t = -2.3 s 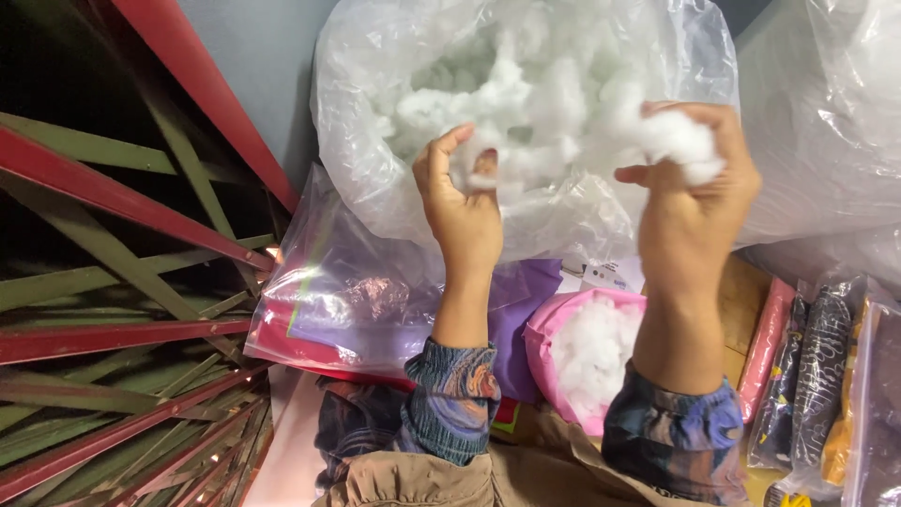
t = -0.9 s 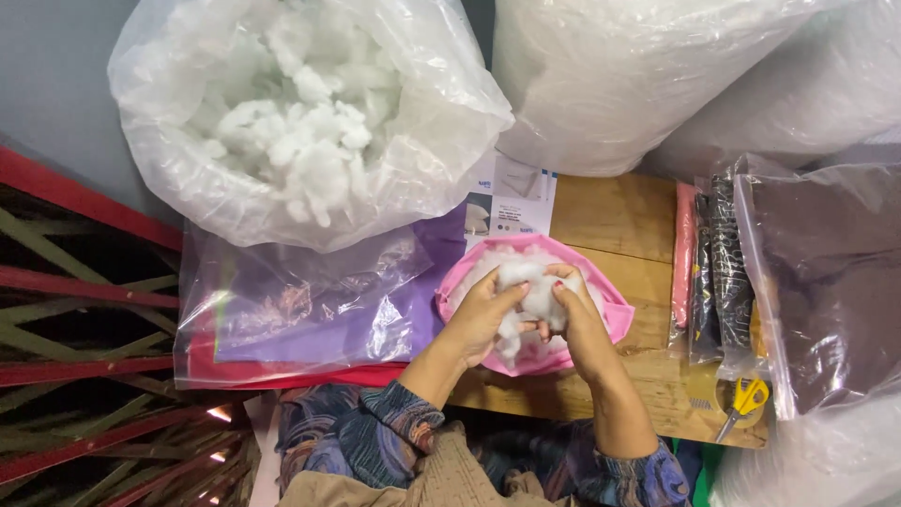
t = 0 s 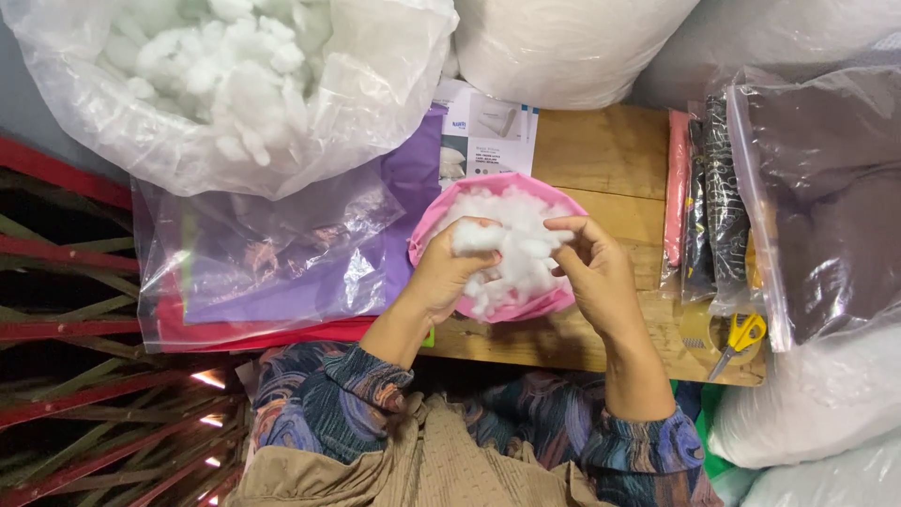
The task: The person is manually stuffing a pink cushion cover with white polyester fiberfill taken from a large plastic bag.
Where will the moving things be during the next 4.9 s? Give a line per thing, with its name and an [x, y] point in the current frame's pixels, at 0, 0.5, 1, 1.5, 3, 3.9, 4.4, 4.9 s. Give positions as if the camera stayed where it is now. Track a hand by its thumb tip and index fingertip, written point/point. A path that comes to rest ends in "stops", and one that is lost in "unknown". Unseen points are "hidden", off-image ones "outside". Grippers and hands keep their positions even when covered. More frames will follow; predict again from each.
handful of white fiberfill: [510, 251] [506, 246] [496, 241] [492, 237] [482, 243] [469, 223] [442, 208] [459, 216]
left hand: [507, 256]/[497, 221] [504, 250]/[496, 226] [492, 250]/[489, 212] [494, 248]/[484, 212] [486, 244]/[478, 225] [478, 235]/[472, 202] [457, 219]/[448, 195] [470, 222]/[463, 200]
right hand: [554, 251]/[549, 224] [553, 242]/[552, 223] [595, 226]/[604, 201] [608, 221]/[622, 193] [575, 226]/[569, 217] [544, 283]/[536, 249] [497, 281]/[492, 255] [492, 248]/[492, 235]

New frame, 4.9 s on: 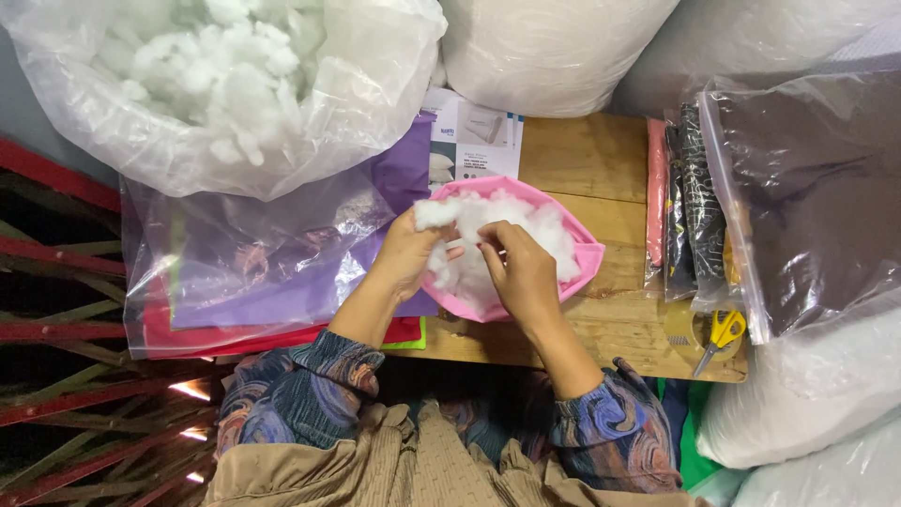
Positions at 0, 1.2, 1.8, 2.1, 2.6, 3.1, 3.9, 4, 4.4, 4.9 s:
handful of white fiberfill: [450, 217] [461, 225] [489, 240] [487, 238] [469, 228] [484, 247] [451, 226] [452, 230] [465, 242] [466, 247]
left hand: [461, 223]/[453, 202] [468, 238]/[463, 218] [493, 249]/[493, 234] [488, 239]/[486, 229] [463, 224]/[463, 213] [489, 249]/[486, 226] [460, 217]/[449, 202] [462, 223]/[451, 203] [455, 247]/[463, 228] [461, 215]/[473, 204]
right hand: [482, 247]/[482, 234] [509, 247]/[506, 226] [518, 235]/[515, 215] [505, 252]/[509, 211] [532, 228]/[541, 196] [504, 240]/[504, 220] [556, 216]/[563, 202] [537, 218]/[534, 215] [529, 228]/[523, 215] [502, 250]/[497, 232]

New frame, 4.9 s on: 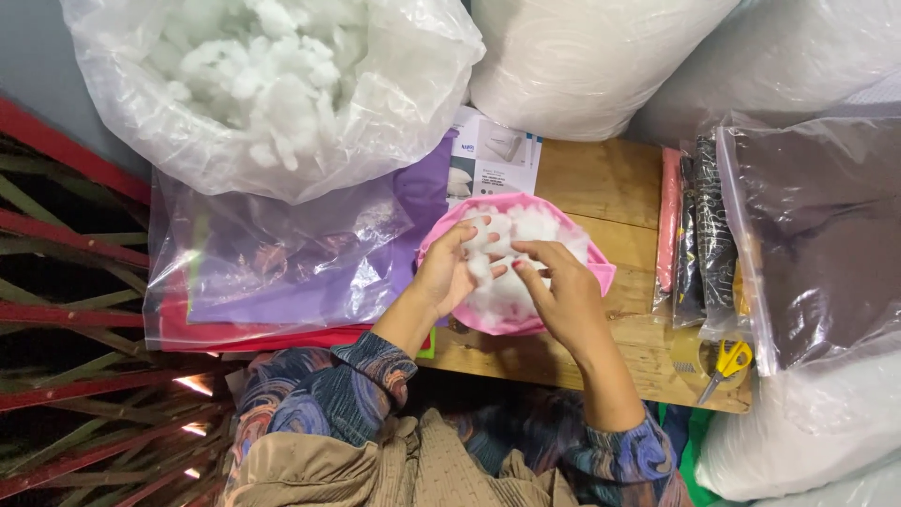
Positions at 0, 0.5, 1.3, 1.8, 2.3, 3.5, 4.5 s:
handful of white fiberfill: [480, 259] [513, 255] [510, 255] [524, 258] hidden hidden hidden
left hand: [478, 228]/[490, 218] [493, 246]/[492, 227] [501, 253]/[492, 238] [488, 254]/[486, 238] [488, 279]/[499, 246] [486, 289]/[471, 236] [427, 213]/[420, 185]
right hand: [518, 265]/[513, 247] [542, 267]/[538, 249] [526, 258]/[518, 245] [564, 236]/[592, 195] [512, 274]/[507, 251] [503, 276]/[511, 241] [454, 257]/[448, 225]

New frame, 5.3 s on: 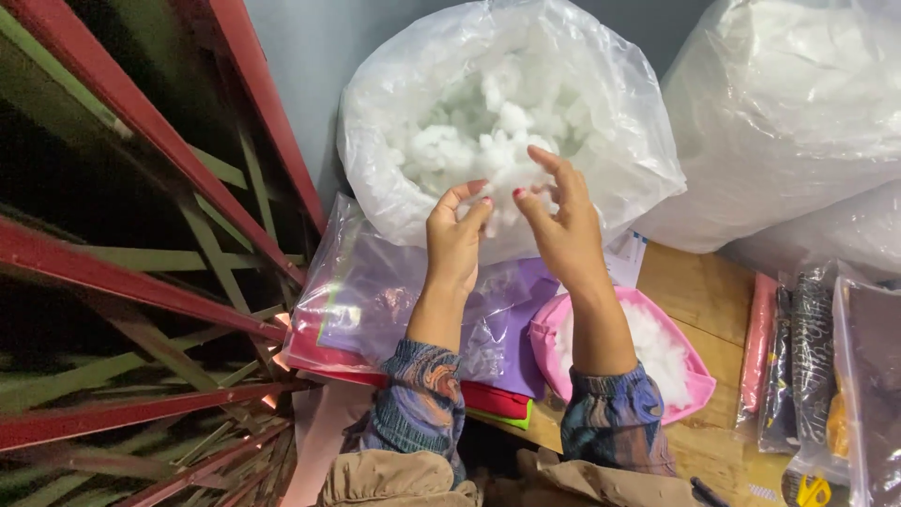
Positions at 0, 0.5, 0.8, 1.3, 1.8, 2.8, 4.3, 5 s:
handful of white fiberfill: [507, 180] [525, 195] [522, 226] [561, 219] [642, 338] [647, 354] [641, 360] [659, 351]
left hand: [491, 205]/[484, 184] [495, 195]/[488, 175] [490, 192]/[516, 189] [520, 227]/[509, 200] [624, 314]/[641, 310] [665, 367]/[647, 324] [638, 354]/[631, 322] [636, 349]/[631, 330]
right hand: [521, 192]/[533, 149] [547, 190]/[551, 171] [498, 231]/[508, 208] [581, 219]/[587, 203] [697, 341]/[660, 300] [666, 375]/[664, 343] [657, 385]/[668, 359] [721, 374]/[717, 375]

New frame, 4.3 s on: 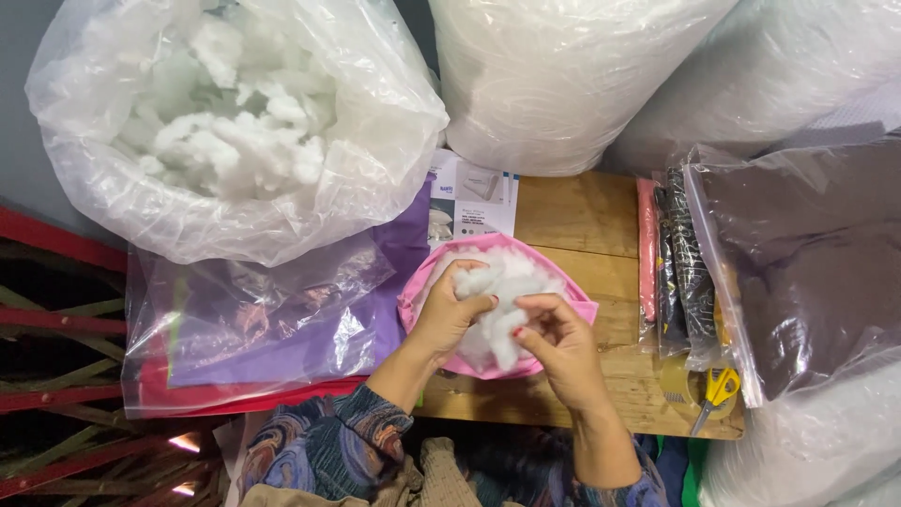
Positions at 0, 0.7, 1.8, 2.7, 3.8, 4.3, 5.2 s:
handful of white fiberfill: [500, 307] [516, 293] [513, 308] [506, 296] [486, 298] stops
left hand: [494, 302]/[485, 270] [494, 297]/[488, 278] [503, 319]/[509, 290] [451, 283]/[455, 271] [464, 300]/[476, 280] [467, 276]/[468, 259] [456, 309]/[469, 265]
right hand: [513, 330]/[521, 299] [574, 300]/[567, 303] [555, 292]/[551, 293] [584, 278]/[589, 282] [512, 307]/[507, 283] [544, 292]/[539, 274] [503, 300]/[497, 271]

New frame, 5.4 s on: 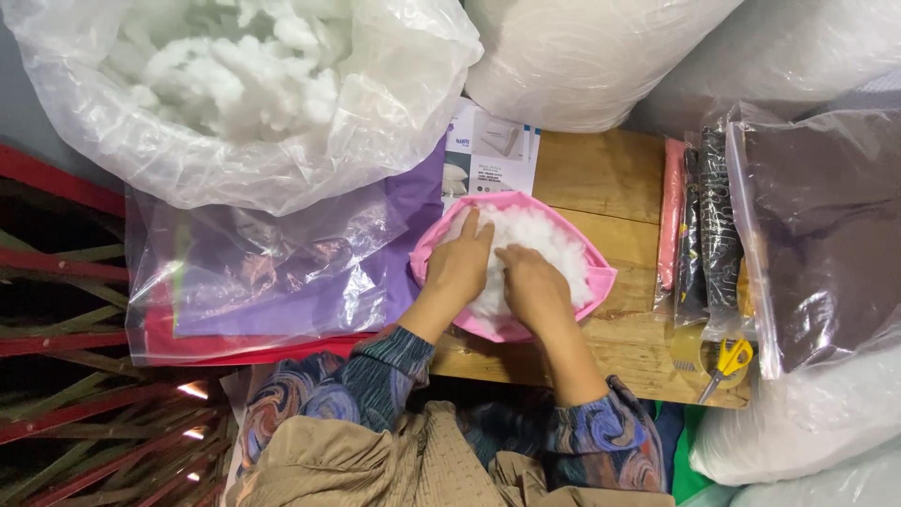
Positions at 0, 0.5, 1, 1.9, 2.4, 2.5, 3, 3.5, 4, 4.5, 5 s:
left hand: [472, 269]/[487, 227] [470, 272]/[480, 234] [472, 305]/[474, 244] [513, 265]/[527, 220] [488, 271]/[500, 213] [480, 269]/[490, 213] [492, 240]/[496, 221] [469, 223]/[485, 226] [507, 281]/[518, 257] [490, 286]/[509, 230] [483, 272]/[506, 237]
right hand: [509, 275]/[497, 254] [498, 273]/[504, 234] [520, 316]/[518, 244] [531, 276]/[540, 242] [594, 245]/[599, 229] [599, 242]/[605, 227] [587, 235]/[589, 229] [661, 238]/[674, 228] [518, 261]/[506, 247] [537, 256]/[538, 245] [610, 254]/[609, 245]

